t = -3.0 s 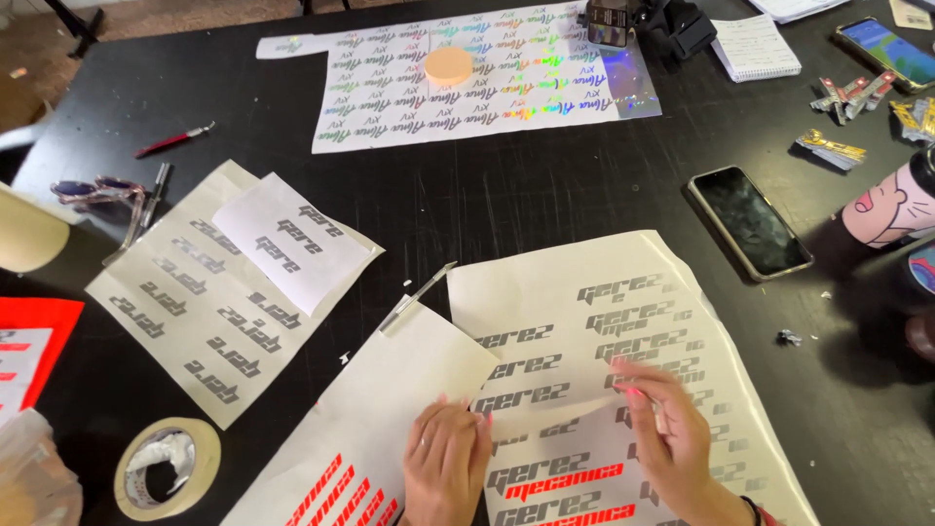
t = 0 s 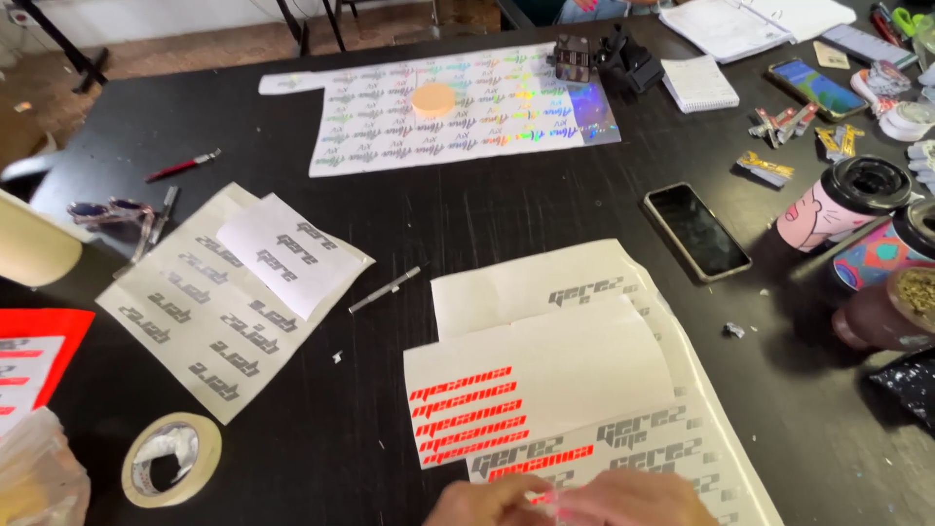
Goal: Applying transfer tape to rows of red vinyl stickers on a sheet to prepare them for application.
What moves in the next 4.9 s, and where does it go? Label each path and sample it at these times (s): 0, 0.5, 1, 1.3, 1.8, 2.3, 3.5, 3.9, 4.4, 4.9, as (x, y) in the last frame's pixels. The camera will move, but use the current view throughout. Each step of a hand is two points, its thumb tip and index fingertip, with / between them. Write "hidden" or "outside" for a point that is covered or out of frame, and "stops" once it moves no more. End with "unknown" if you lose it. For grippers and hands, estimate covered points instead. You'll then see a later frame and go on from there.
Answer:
strip of translucent transfer tape: (544, 501) (494, 507) (483, 511) (494, 500) (456, 350) (472, 374) (489, 436) (484, 444) stops
left hand: outside/(553, 489) (477, 481)/(495, 461) (435, 477)/(424, 432) outside/(450, 479) (394, 362)/(391, 391) (420, 379)/(403, 396) (420, 446)/(408, 471) (436, 451)/(419, 463) (439, 453)/(423, 465) (503, 450)/(510, 443)
right hand: outside/(554, 509) outside outside (584, 482)/(566, 452) (510, 335)/(523, 341) (523, 354)/(543, 367) (553, 409)/(568, 408) (534, 422)/(552, 421) stops

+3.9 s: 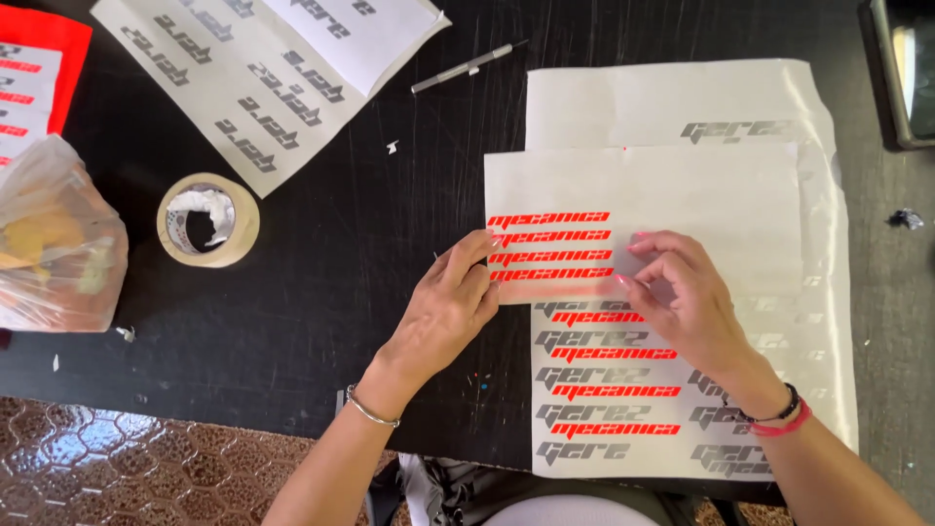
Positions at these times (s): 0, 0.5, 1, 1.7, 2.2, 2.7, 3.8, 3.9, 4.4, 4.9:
left hand: (500, 286)/(479, 294) (501, 288)/(482, 297) (573, 301)/(583, 295) (491, 304)/(535, 286) (447, 312)/(487, 291) (470, 318)/(506, 297) (602, 370)/(613, 305) (603, 377)/(607, 304) (561, 376)/(571, 311) (482, 371)/(480, 319)
right hand: (620, 281)/(640, 284) (617, 287)/(637, 289) (613, 287)/(636, 282) (623, 290)/(643, 298) (622, 290)/(638, 295) (556, 348)/(525, 306) (638, 325)/(618, 285) (638, 325)/(621, 282) (641, 323)/(627, 281) (647, 321)/(619, 287)

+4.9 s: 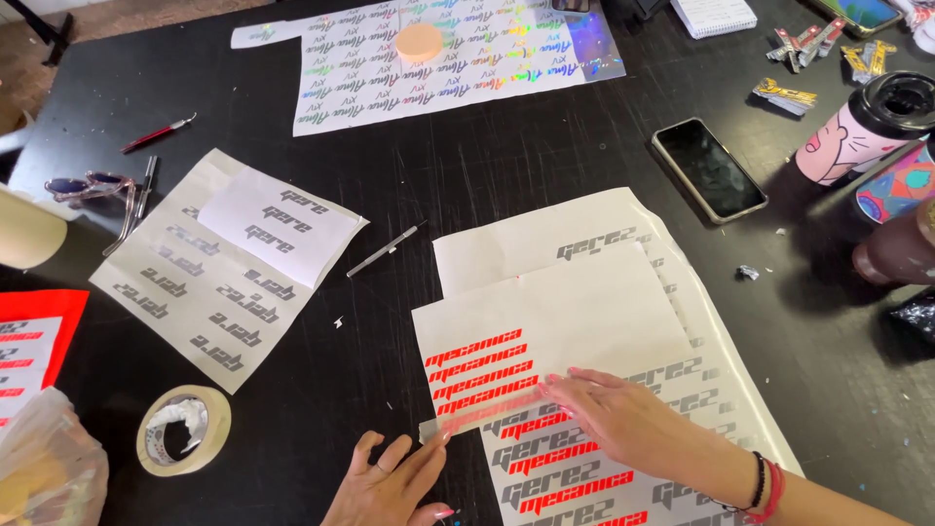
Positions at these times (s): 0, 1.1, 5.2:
strip of translucent transfer tape: (486, 413) (455, 421) (459, 423)
left hand: (449, 504)/(439, 452) (433, 428)/(423, 429) (438, 414)/(420, 438)
right hand: (579, 412)/(545, 388) (456, 434)/(459, 418) (456, 424)/(494, 444)

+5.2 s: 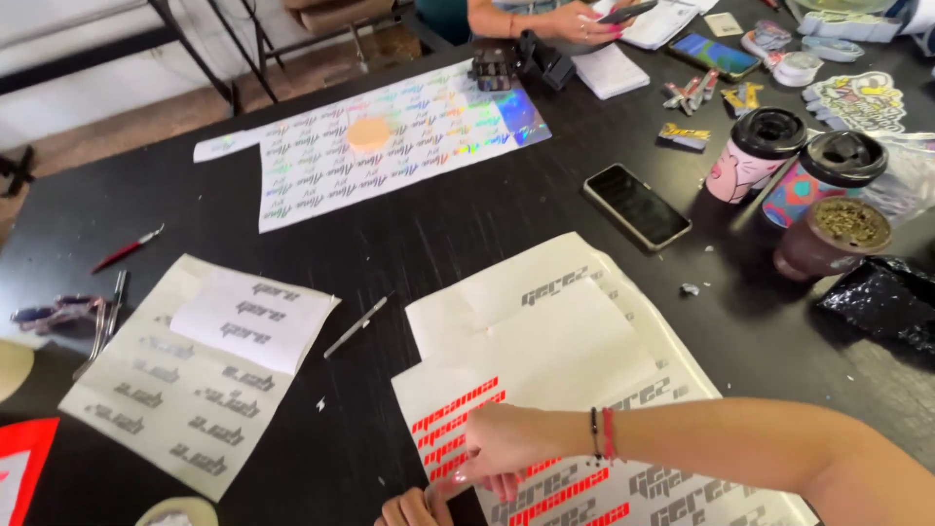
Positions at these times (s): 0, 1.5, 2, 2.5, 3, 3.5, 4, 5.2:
strip of translucent transfer tape: (456, 484) (480, 467) (482, 465) (451, 485) (451, 484) (462, 478) stops
left hand: (436, 480)/(422, 510) (429, 493)/(421, 514) (427, 490)/(418, 514) (435, 493)/(423, 511) (430, 491)/(423, 511) (434, 496)/(428, 525) (422, 494)/outside (434, 495)/(433, 509)
right hand: (450, 484)/(491, 497) (487, 467)/(552, 461) (530, 437)/(582, 445) (436, 494)/(476, 506) (425, 503)/(483, 499) (467, 477)/(518, 484) (503, 457)/(546, 467) (472, 486)/(551, 474)

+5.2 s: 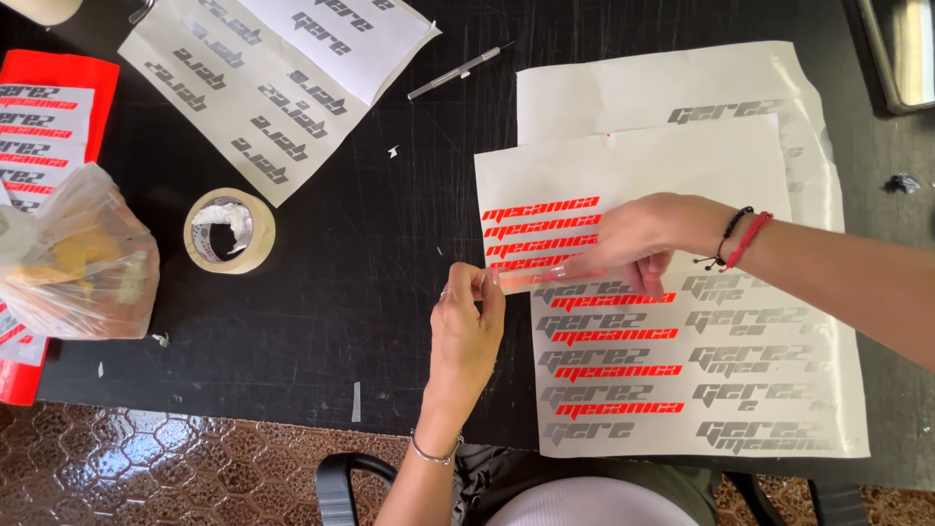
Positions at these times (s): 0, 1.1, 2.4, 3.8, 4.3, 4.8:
strip of translucent transfer tape: (535, 278) (551, 274) (696, 240) (605, 281) (567, 333) (616, 270)
left hand: (490, 283)/(485, 294) (502, 278)/(496, 289) (491, 208)/(421, 181) (537, 301)/(566, 261) (519, 249)/(541, 239) (538, 276)/(527, 291)
right hand: (539, 290)/(627, 312) (614, 275)/(641, 299) (767, 189)/(759, 198) (697, 272)/(683, 274) (675, 388)/(670, 369) (730, 250)/(724, 243)

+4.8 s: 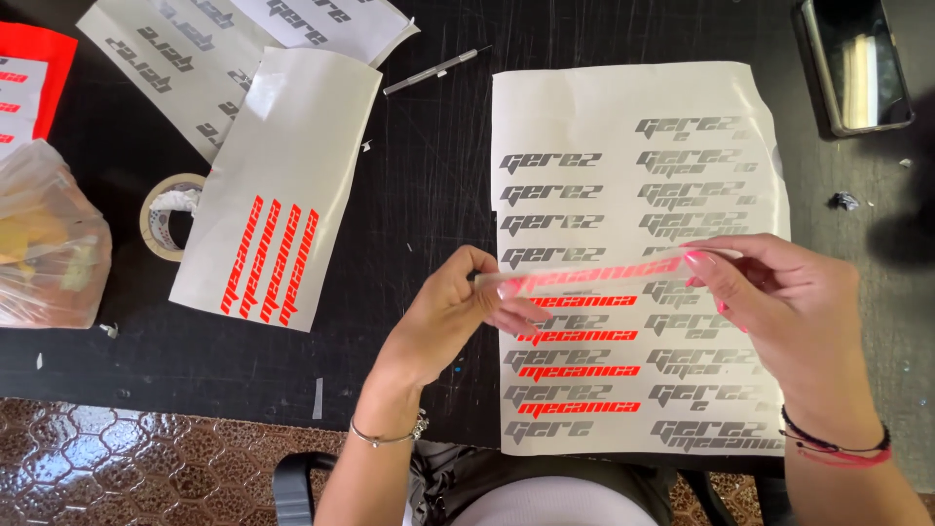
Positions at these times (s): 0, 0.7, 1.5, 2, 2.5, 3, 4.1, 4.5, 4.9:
left hand: (511, 276)/(501, 291) (513, 253)/(499, 266) stops
right hand: (695, 257)/(689, 251) (652, 256)/(656, 265) (650, 274)/(656, 277) stops

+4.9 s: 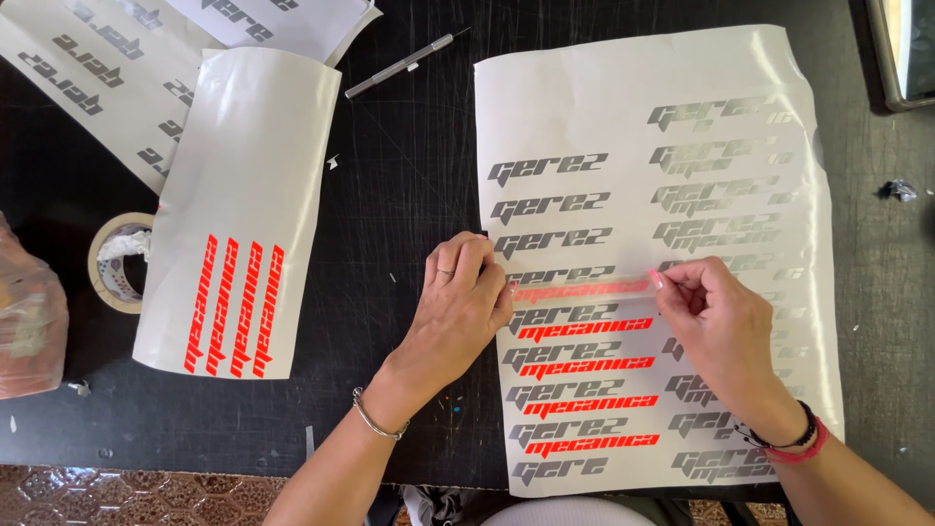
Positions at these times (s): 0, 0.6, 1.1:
left hand: (504, 278)/(492, 287) (506, 280)/(486, 278) (526, 289)/(535, 300)

